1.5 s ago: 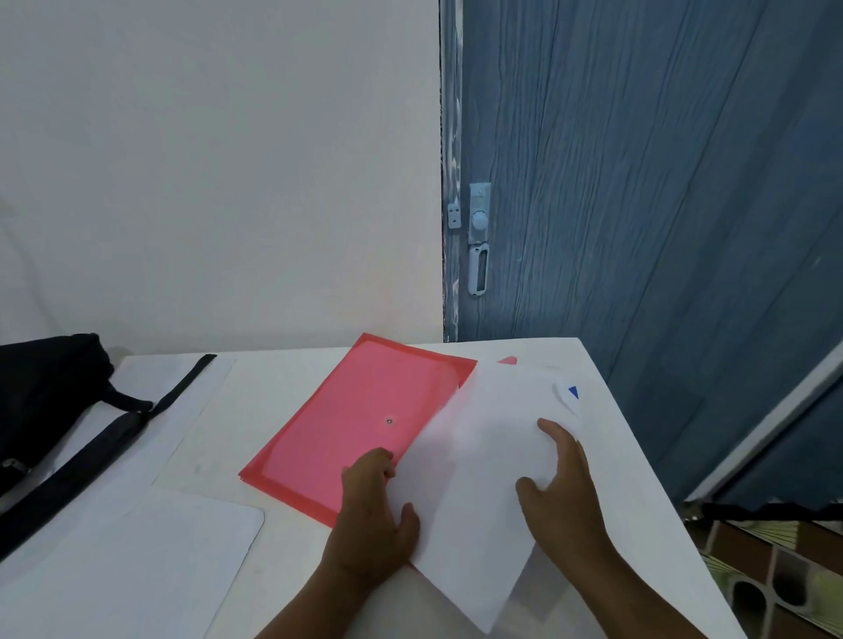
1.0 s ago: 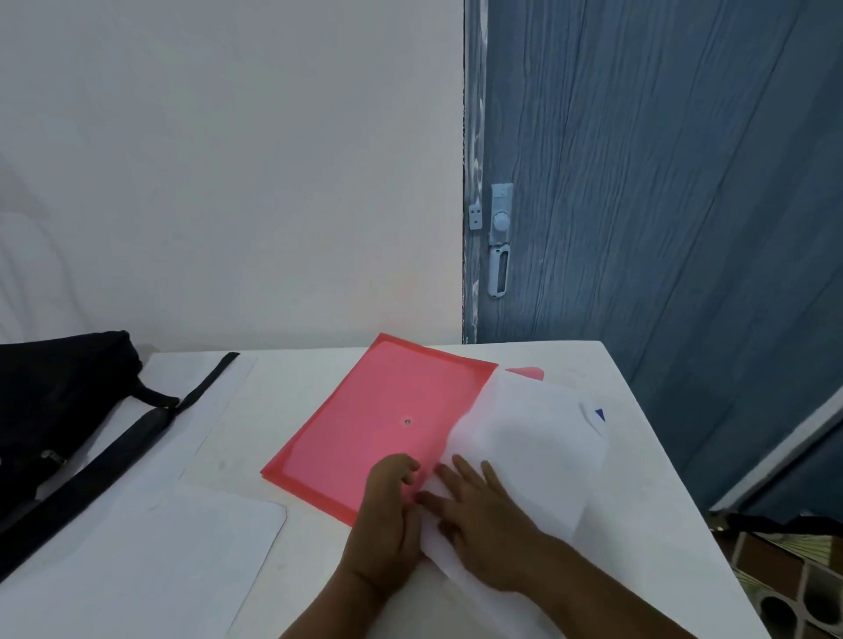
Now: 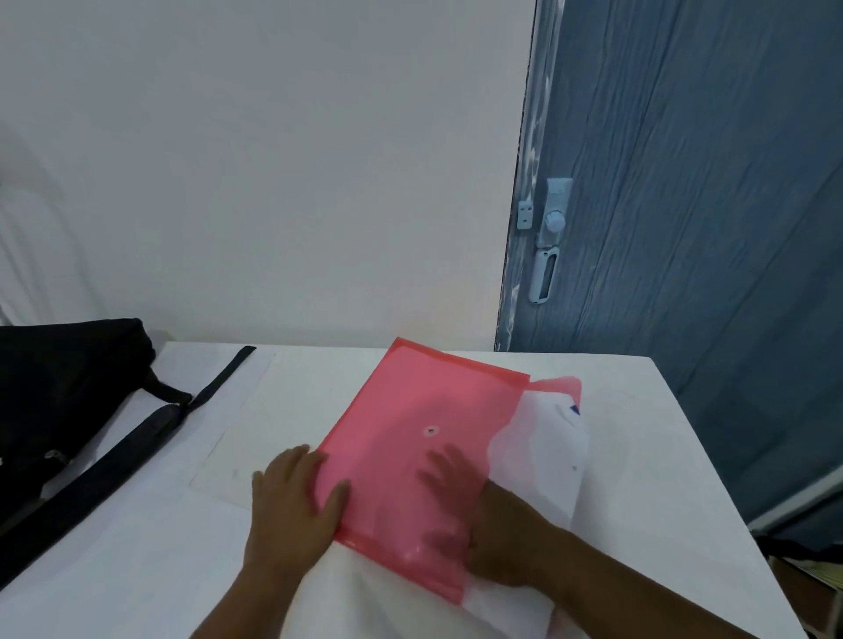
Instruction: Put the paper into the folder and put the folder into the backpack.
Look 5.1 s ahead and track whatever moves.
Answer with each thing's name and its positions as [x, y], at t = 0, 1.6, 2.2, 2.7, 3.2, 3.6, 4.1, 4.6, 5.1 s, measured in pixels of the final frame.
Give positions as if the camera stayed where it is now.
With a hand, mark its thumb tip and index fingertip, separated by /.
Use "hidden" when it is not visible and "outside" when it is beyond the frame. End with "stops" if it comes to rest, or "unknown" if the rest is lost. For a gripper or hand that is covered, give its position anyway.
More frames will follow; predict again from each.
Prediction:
red translucent plastic folder: [421, 455] [429, 447] [438, 462] stops
white paper with blue corner: [514, 468] hidden [463, 478] [433, 467] [430, 462] [430, 461] hidden hidden hidden
left hand: [343, 484]/[323, 464] [358, 481]/[346, 466] [365, 485]/[344, 476] [367, 491]/[346, 478] [367, 494]/[343, 476] [368, 495]/[343, 479] [368, 497]/[343, 480] [367, 497]/[343, 478] [374, 502]/[344, 479]

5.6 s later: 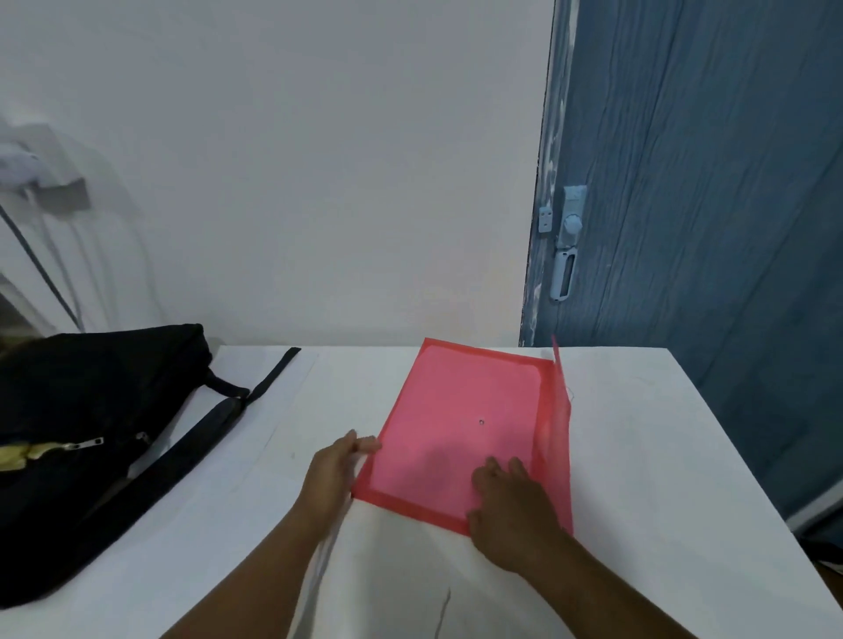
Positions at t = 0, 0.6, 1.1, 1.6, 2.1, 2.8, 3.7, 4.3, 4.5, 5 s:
red translucent plastic folder: [468, 435] [389, 436] [389, 436] [458, 400] [561, 393] [418, 398] [463, 417] stops
white paper with punched holes: [217, 547] [194, 588] [206, 567] [305, 493] [453, 469] [506, 441] [600, 387] [653, 389] [617, 396] [600, 414]
left hand: [362, 432]/[378, 455] [266, 436]/[295, 432] [301, 477]/[309, 463] [320, 439]/[319, 442] [396, 436]/[392, 450] [445, 435]/[442, 444] [547, 481]/[484, 435] [492, 456]/[488, 452] [493, 457]/[489, 446] [495, 453]/[486, 437]
right hand: [472, 505]/[475, 478] [287, 523]/[285, 545] [368, 483]/[356, 502] [472, 475]/[469, 461] [577, 432]/[589, 445] [544, 488]/[578, 463] [601, 463]/[613, 446] [633, 470]/[653, 454] [621, 467]/[641, 447] [619, 475]/[615, 452]

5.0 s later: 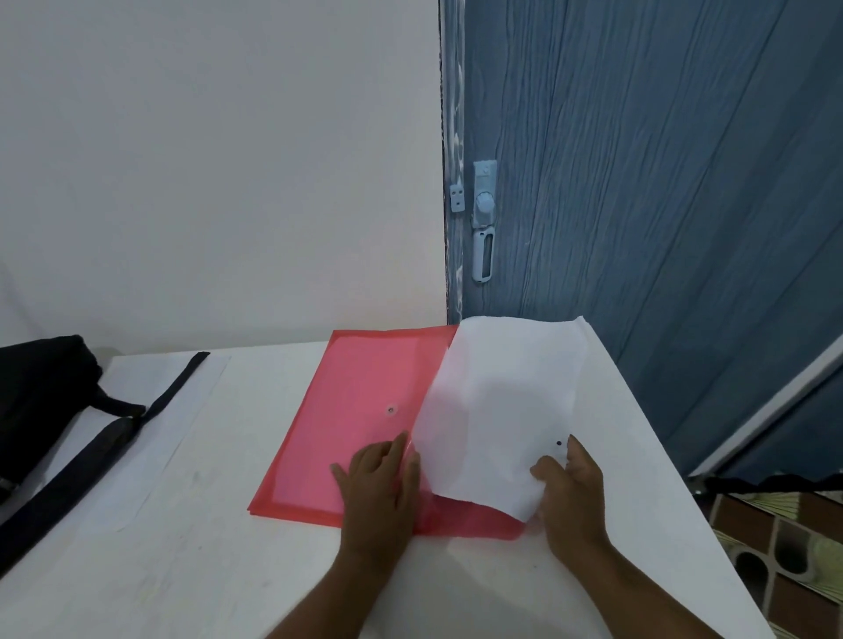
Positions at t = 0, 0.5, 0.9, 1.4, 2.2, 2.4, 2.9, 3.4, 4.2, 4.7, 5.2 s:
red translucent plastic folder: [369, 422] [376, 423] [376, 421] [372, 421] [363, 430] [354, 430] [343, 413] [355, 402] [352, 401] [332, 435] [311, 446]
white paper with punched holes: [501, 411] [493, 414] [487, 418] [472, 418] [465, 409] [445, 407] [379, 424] [368, 422] [364, 422] hidden hidden
plain white paper sheet: [148, 439] [148, 439] [148, 439] [148, 439] [148, 439] [148, 439] [148, 439] [148, 439] [148, 439] [148, 439] [152, 458]
left hand: [410, 455]/[405, 435] [416, 457]/[413, 440] [418, 458]/[414, 441] [417, 459]/[415, 442] [313, 437]/[311, 427] [290, 460]/[284, 440] [290, 458]/[283, 441] [292, 455]/[282, 436] [296, 463]/[293, 437] [292, 498]/[280, 479] [130, 534]/[116, 505]
right hand: [533, 463]/[530, 439] [530, 458]/[537, 427] [534, 456]/[547, 410] [513, 461]/[548, 410] [399, 511]/[416, 425] [397, 482]/[408, 417] [406, 448]/[412, 407] [404, 465]/[414, 397] [405, 461]/[417, 418] [420, 438]/[415, 415] [393, 438]/[390, 415]

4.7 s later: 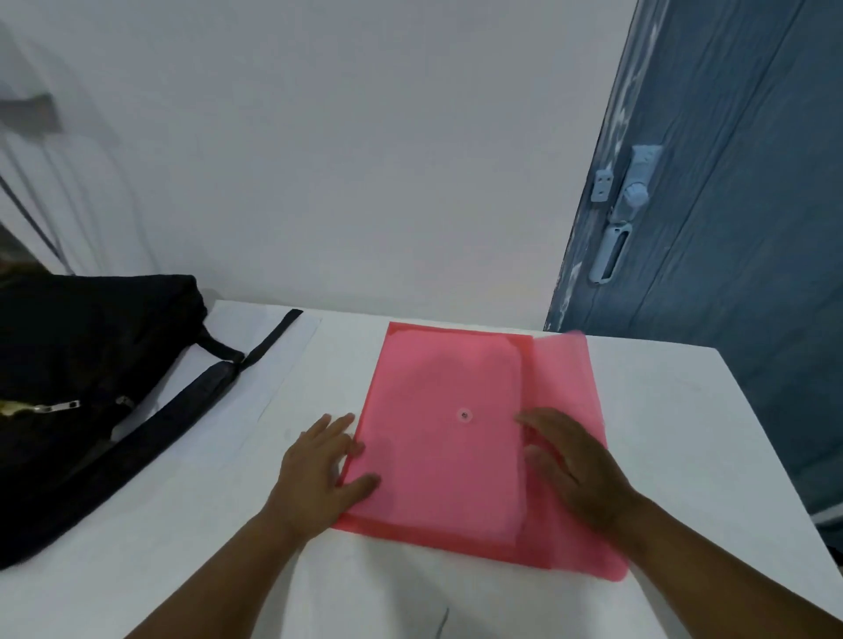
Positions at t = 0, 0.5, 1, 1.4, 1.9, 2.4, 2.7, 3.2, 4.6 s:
red translucent plastic folder: [454, 435] [412, 434] [263, 438] [263, 438] [263, 438] [435, 441] [466, 446] [475, 444] [487, 451]
plain white paper sheet: [241, 386] [246, 403] [231, 389] [277, 403] [495, 412] [577, 441] [611, 426] [638, 411] [567, 440]
left hand: [380, 477]/[366, 453] [226, 474]/[215, 443] [202, 435]/[209, 446] [258, 530]/[277, 500] [354, 490]/[366, 477] [517, 485]/[483, 450] [533, 495]/[486, 452] [493, 464]/[483, 463] [511, 477]/[489, 460]
right hand: [523, 447]/[514, 418] [488, 438]/[484, 412] [288, 438]/[292, 473] [306, 454]/[297, 455] [549, 446]/[538, 435] [657, 487]/[659, 472] [622, 501]/[665, 465] [644, 502]/[690, 464] [630, 485]/[653, 444]

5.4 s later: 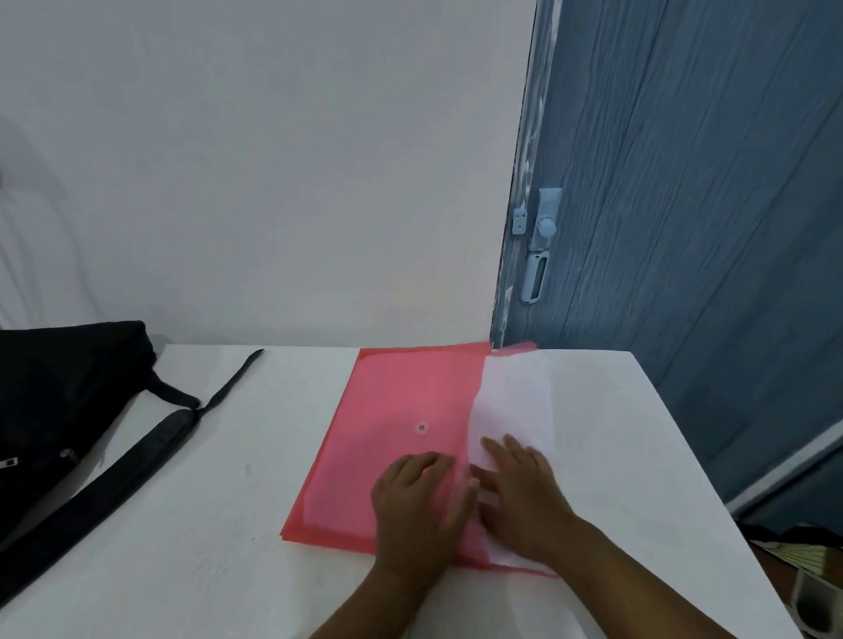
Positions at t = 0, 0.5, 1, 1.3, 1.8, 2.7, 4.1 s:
red translucent plastic folder: [408, 435] [368, 451] [345, 447] [343, 447] [343, 447] [338, 439] [328, 472]
plain white paper sheet: [501, 428] [472, 441] [430, 448] [406, 449] [397, 452] [394, 449] hidden
left hand: [469, 482]/[454, 465] [328, 473]/[322, 439] [324, 471]/[319, 435] [325, 471]/[319, 436] [324, 470]/[319, 435] [326, 467]/[320, 433] [325, 488]/[315, 486]
right hand: [469, 492]/[465, 458] [422, 539]/[440, 447] [439, 509]/[453, 458] [437, 517]/[456, 454] [440, 513]/[465, 460] [450, 491]/[473, 453] [466, 473]/[469, 433]

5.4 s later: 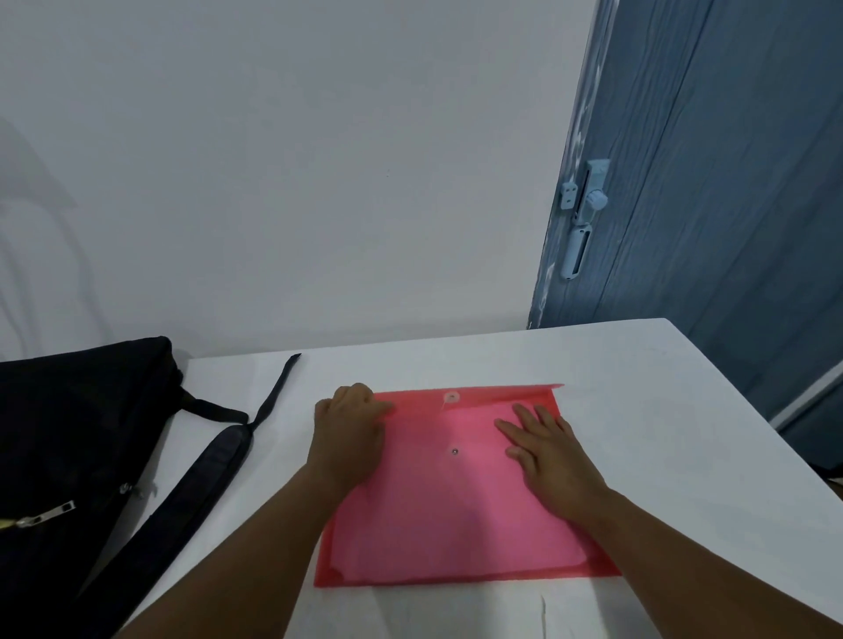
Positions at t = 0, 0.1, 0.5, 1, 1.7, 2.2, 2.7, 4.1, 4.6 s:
left hand: [375, 426]/[391, 415] [382, 432]/[386, 433] [381, 426]/[389, 420] [380, 429]/[385, 421] [406, 431]/[391, 421] [403, 439]/[403, 412] [410, 452]/[419, 426] [436, 462]/[434, 422] [443, 474]/[414, 408]
right hand: [510, 444]/[497, 419] [510, 445]/[501, 427] [513, 450]/[508, 441] [427, 397]/[430, 427] [466, 410]/[476, 427] [526, 410]/[559, 437] [471, 448]/[473, 450] [458, 471]/[457, 479] [455, 422]/[445, 433]

